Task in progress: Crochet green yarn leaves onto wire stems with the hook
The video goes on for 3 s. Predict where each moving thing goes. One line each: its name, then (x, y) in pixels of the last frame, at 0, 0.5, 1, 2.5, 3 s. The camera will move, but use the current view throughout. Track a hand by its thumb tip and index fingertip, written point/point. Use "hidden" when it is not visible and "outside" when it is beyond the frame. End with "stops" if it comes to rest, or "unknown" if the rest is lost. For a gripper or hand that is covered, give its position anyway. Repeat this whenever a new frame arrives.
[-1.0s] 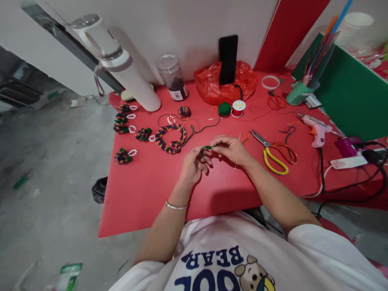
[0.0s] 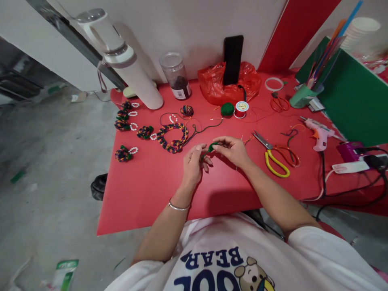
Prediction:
left hand: (202, 146)/(207, 146) (209, 149)/(208, 152) (214, 151)/(211, 151) (211, 152)/(209, 150) (208, 149)/(205, 150)
right hand: (213, 147)/(212, 142) (221, 136)/(214, 140) (212, 147)/(211, 151) (212, 145)/(216, 152) (211, 151)/(207, 149)

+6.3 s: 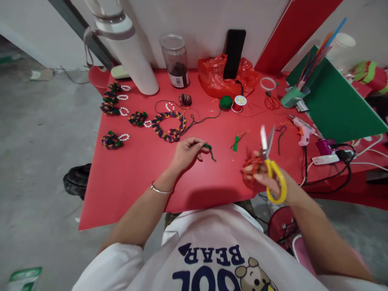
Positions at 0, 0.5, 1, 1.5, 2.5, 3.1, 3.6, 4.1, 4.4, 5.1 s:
green crocheted yarn leaf: (207, 146) (207, 145) (209, 146) (210, 144) (205, 151) (204, 153) (204, 154) (203, 153) (193, 146) (191, 147)
scissors with yellow and red handles: (266, 163) (220, 176) (218, 173) (217, 172) (233, 144) (222, 144) (226, 143) (225, 143) (221, 163) (213, 168)
left hand: (206, 143)/(205, 144) (205, 141)/(203, 142) (205, 142)/(203, 143) (205, 143)/(201, 144) (207, 151)/(205, 142) (205, 152)/(204, 150) (205, 153)/(204, 150) (203, 152)/(201, 149) (193, 145)/(191, 142) (192, 146)/(189, 141)
right hand: (253, 174)/(250, 157) (217, 180)/(209, 173) (214, 178)/(207, 170) (213, 178)/(205, 170) (216, 155)/(226, 136) (207, 153)/(215, 134) (209, 153)/(218, 134) (210, 152)/(218, 135) (212, 171)/(215, 152) (204, 175)/(206, 162)

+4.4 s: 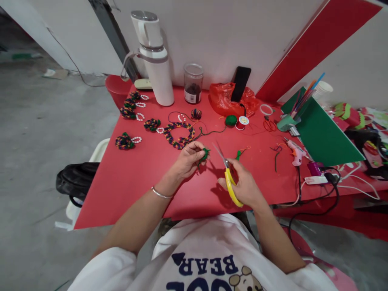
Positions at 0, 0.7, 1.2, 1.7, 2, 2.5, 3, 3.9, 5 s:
scissors with yellow and red handles: (228, 171) (220, 175) (221, 180) (221, 181) (221, 183) (220, 183) (218, 184) (234, 155) (227, 162)
left hand: (207, 153)/(202, 150) (206, 154)/(202, 150) (206, 159)/(207, 157) (208, 159)/(207, 160) (207, 160)/(206, 163) (207, 160)/(205, 164) (207, 161)/(207, 162) (211, 159)/(208, 157) (212, 153)/(210, 151)
right hand: (218, 178)/(222, 162) (212, 182)/(213, 170) (219, 187)/(209, 179) (215, 190)/(207, 181) (215, 191)/(206, 181) (211, 192)/(205, 181) (210, 192)/(203, 177) (217, 159)/(222, 143) (220, 166)/(225, 150)

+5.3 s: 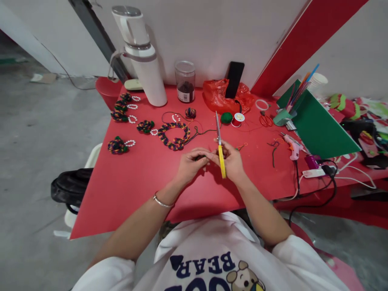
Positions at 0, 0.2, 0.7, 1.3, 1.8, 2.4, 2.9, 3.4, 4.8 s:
green crocheted yarn leaf: (202, 156) (205, 152) (206, 150) (200, 146) (197, 144) (199, 145) (205, 146) (203, 145) (190, 141)
scissors with yellow and red handles: (221, 149) (225, 148) (268, 154) (268, 151) (268, 151) (268, 151) (268, 151) (268, 151) (270, 156)
left hand: (211, 158)/(209, 156) (208, 156)/(207, 152) (206, 151)/(204, 148) (201, 147)/(197, 146) (200, 146)/(196, 146) (203, 147)/(198, 147) (206, 150)/(204, 152) (205, 150)/(200, 150) (192, 142)/(189, 145)
right hand: (207, 154)/(212, 139) (211, 156)/(215, 143) (267, 159)/(272, 152) (202, 150)/(204, 149) (200, 146)/(200, 142) (202, 146)/(199, 143) (205, 142)/(202, 142) (203, 145)/(200, 144) (260, 156)/(267, 145)

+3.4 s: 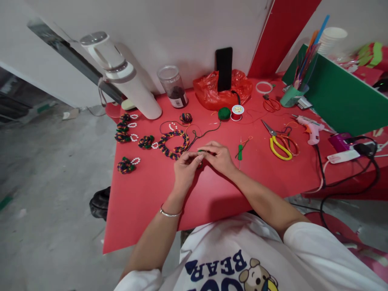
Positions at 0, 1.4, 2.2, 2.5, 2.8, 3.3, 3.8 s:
green crocheted yarn leaf: (201, 151) (185, 150) (189, 154) stops
scissors with yellow and red handles: (278, 141) (277, 149) (209, 184) stops
left hand: (203, 155)/(199, 156) (188, 151)/(186, 154) (193, 155)/(190, 155) (193, 155)/(191, 154) stops
right hand: (200, 151)/(197, 151) (265, 151)/(274, 135) (204, 176)/(200, 181) (203, 178)/(204, 184) (203, 179)/(204, 184) (201, 181)/(202, 185) (203, 181)/(200, 185)

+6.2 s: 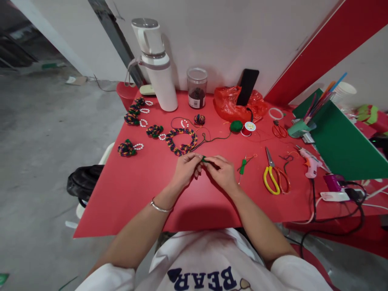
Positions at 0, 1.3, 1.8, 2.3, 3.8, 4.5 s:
green crocheted yarn leaf: (204, 159) (205, 155) (209, 156) (209, 156) (186, 138) (188, 132)
left hand: (204, 155)/(203, 161) (200, 156)/(203, 155) (193, 148)/(196, 148) (193, 154)/(196, 151) (224, 189)/(224, 173) (187, 136)/(187, 131)
right hand: (205, 162)/(202, 161) (209, 158)/(210, 152) (213, 154)/(213, 151) (225, 154)/(223, 150) (190, 136)/(189, 135) (216, 159)/(212, 160)

